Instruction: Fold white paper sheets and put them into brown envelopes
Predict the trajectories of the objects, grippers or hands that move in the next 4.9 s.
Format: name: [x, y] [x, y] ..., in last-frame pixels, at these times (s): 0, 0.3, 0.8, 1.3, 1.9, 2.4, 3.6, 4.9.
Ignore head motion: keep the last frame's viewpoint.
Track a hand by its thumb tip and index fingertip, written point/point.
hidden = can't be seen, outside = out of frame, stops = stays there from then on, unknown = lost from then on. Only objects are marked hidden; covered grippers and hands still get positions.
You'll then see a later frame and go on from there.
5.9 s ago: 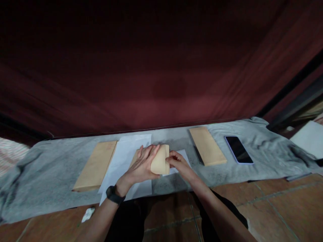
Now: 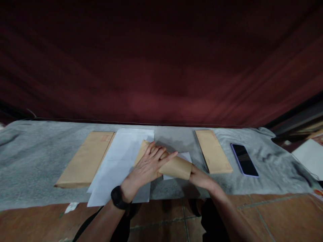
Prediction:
brown envelope: [165, 162] [160, 157] [163, 160] [160, 157] [150, 153] [148, 154] [146, 151] [162, 155]
folded white paper sheet: [178, 164] [178, 164] [178, 164] [178, 164] [179, 166] [177, 166] [184, 155] [190, 154]
left hand: [162, 169]/[176, 152] [159, 164]/[170, 146] [163, 168]/[177, 152] [162, 166]/[173, 148] [152, 164]/[157, 141] [150, 164]/[156, 142] [150, 161]/[155, 139] [163, 165]/[170, 144]
right hand: [178, 168]/[175, 165] [183, 168]/[177, 167] [178, 166]/[174, 161] [182, 161]/[176, 159] [186, 165]/[192, 159] [188, 164]/[190, 164] [193, 155]/[192, 155] [182, 156]/[177, 161]

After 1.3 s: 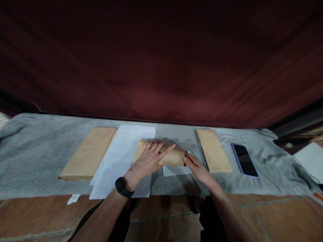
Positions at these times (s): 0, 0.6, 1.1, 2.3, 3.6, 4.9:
brown envelope: [161, 154] [151, 150] [149, 151] [148, 148] [163, 152] [165, 150]
folded white paper sheet: [177, 167] [178, 163] [176, 164] [185, 152] [186, 152] [188, 154]
left hand: [163, 163]/[174, 146] [153, 161]/[159, 138] [151, 161]/[157, 139] [151, 158]/[157, 136] [164, 162]/[172, 141] [165, 159]/[173, 141]
right hand: [183, 158]/[177, 156] [187, 163]/[193, 158] [188, 162]/[191, 162] [194, 153]/[193, 153] [183, 154]/[178, 158] [187, 155]/[188, 151]

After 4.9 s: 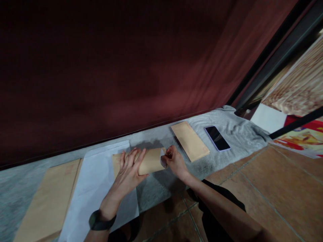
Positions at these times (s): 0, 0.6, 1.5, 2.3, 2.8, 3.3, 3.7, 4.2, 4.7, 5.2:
brown envelope: [141, 163] [147, 143] [148, 149] [155, 159] [154, 163] stops
left hand: [144, 170]/[144, 150] [144, 159]/[128, 149] [156, 171]/[152, 169] [155, 184]/[149, 180] [160, 165]/[161, 153] [160, 151]/[160, 141] [160, 151]/[160, 142] [165, 167]/[164, 155] [172, 192]/[168, 171] [167, 187]/[171, 177]
right hand: [165, 157]/[165, 153] [167, 152]/[167, 151] [165, 163]/[167, 159] [168, 170]/[169, 170] [167, 172]/[169, 171] [167, 171]/[169, 173] [166, 171]/[169, 173] [170, 164]/[172, 168] [161, 161]/[156, 157] [154, 157]/[151, 148]

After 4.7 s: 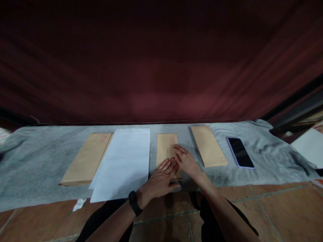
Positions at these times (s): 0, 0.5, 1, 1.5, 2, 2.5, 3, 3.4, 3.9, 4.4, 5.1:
left hand: [180, 186]/[180, 166] [176, 180]/[181, 172] [170, 182]/[178, 175] [172, 180]/[179, 174] [172, 179]/[179, 174] [175, 182]/[179, 175] [174, 170]/[176, 164] [174, 170]/[176, 162] [174, 185]/[178, 167] [174, 182]/[180, 167] [166, 154]/[168, 145]
right hand: [176, 155]/[171, 149] [169, 149]/[168, 141] [162, 158]/[159, 147] [161, 147]/[159, 139] [160, 151]/[157, 142] [166, 162]/[160, 158] [168, 154]/[165, 148] [168, 157]/[166, 148] [173, 154]/[170, 147] [178, 146]/[176, 146] [173, 147]/[171, 139]

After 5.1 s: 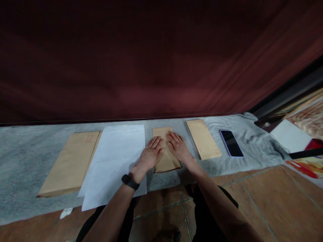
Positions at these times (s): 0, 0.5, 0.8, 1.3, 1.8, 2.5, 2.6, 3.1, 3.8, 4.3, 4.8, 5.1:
left hand: [163, 151]/[164, 141] [165, 144]/[165, 135] [171, 139]/[170, 131] [175, 146]/[176, 136] [176, 160]/[179, 150] [177, 179]/[182, 165] [176, 178]/[182, 168] [173, 176]/[177, 175] [169, 177]/[176, 171] [165, 177]/[173, 173] [165, 173]/[169, 172] [165, 171]/[169, 169]
right hand: [170, 143]/[168, 135] [169, 146]/[166, 139] [178, 136]/[174, 133] [180, 135]/[174, 134] [180, 134]/[172, 137] [176, 141]/[170, 139] [172, 146]/[168, 141] [164, 163]/[158, 154] [157, 142]/[154, 134] [163, 161]/[156, 153] [174, 170]/[169, 166] [173, 169]/[171, 169]

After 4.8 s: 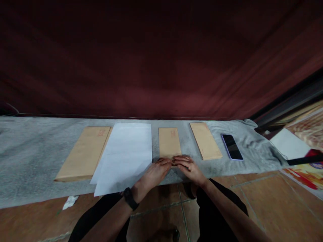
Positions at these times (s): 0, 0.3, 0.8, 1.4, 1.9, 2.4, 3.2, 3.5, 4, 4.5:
left hand: [169, 168]/[173, 168] [169, 166]/[173, 165] [167, 165]/[173, 164] [166, 170]/[172, 164] [168, 175]/[172, 166] [170, 178]/[170, 167] [168, 181]/[169, 168] [175, 182]/[171, 165] [177, 183]/[176, 165] [178, 184]/[176, 164]
right hand: [178, 166]/[172, 163] [177, 165]/[175, 165] [176, 164]/[174, 164] [172, 183]/[168, 171] [175, 180]/[171, 166] [181, 178]/[179, 164] [170, 176]/[168, 160] [174, 170]/[172, 157] [172, 143]/[172, 133] [173, 145]/[172, 134]

